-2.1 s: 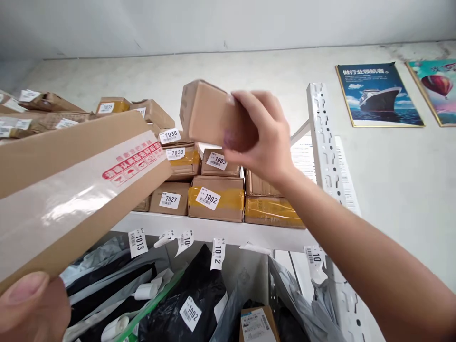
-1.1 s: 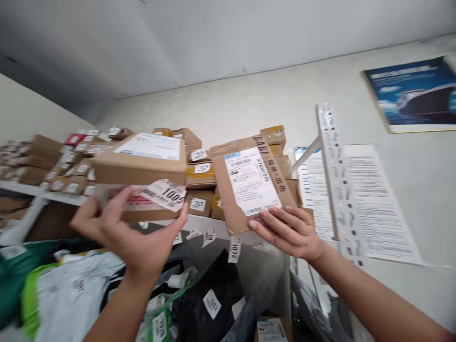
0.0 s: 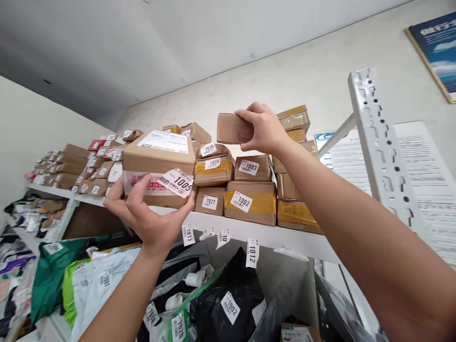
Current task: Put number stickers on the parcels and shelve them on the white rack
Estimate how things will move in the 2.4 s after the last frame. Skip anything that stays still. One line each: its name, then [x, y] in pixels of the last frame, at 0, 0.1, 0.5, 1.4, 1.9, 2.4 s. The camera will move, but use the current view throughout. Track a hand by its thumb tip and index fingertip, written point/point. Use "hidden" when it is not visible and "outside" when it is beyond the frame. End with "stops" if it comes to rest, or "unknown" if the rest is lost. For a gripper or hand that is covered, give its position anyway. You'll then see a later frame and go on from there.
flat brown cardboard box with black lettering: [237, 128] [239, 131] [244, 141] [280, 135] stops
cardboard box with red-printed white tape: [160, 169] [167, 169] [182, 162] [195, 155] [200, 158] [202, 149]
white number sticker 1005: [176, 182] [182, 182] [196, 175] [211, 171] [221, 175] [220, 182]
left hand: [187, 195]/[150, 173] [192, 194]/[156, 172] [205, 187]/[176, 165] [210, 184]/[189, 159] [216, 185]/[204, 159] [221, 177]/[199, 145]
right hand: [240, 147]/[235, 118] [241, 147]/[236, 122] [248, 152]/[244, 133] [212, 157]/[221, 152] [226, 161]/[229, 167] [235, 195]/[225, 201]

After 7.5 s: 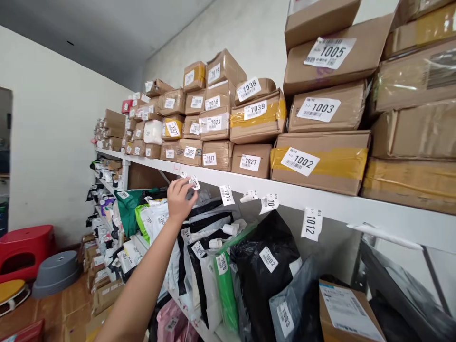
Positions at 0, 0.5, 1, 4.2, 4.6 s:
cardboard box with red-printed white tape: [321, 17] hidden hidden hidden [313, 238]
white number sticker 1006: [192, 181] [246, 242] outside hidden hidden

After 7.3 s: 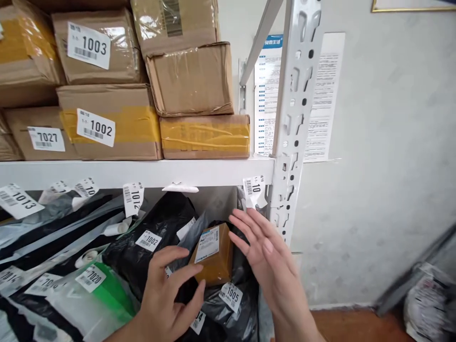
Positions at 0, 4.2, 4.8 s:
left hand: [195, 275]/[199, 269] outside outside

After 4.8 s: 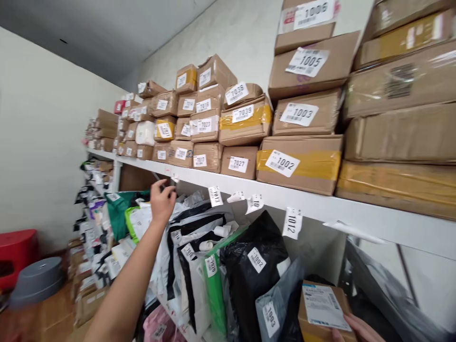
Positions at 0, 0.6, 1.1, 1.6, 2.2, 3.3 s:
white number sticker 1007: [254, 202] [254, 202] [255, 201] outside outside outside
left hand: [176, 190]/[177, 187] [261, 234]/[271, 224] [261, 210]/[264, 206] outside outside/[340, 339] [314, 334]/[351, 320]

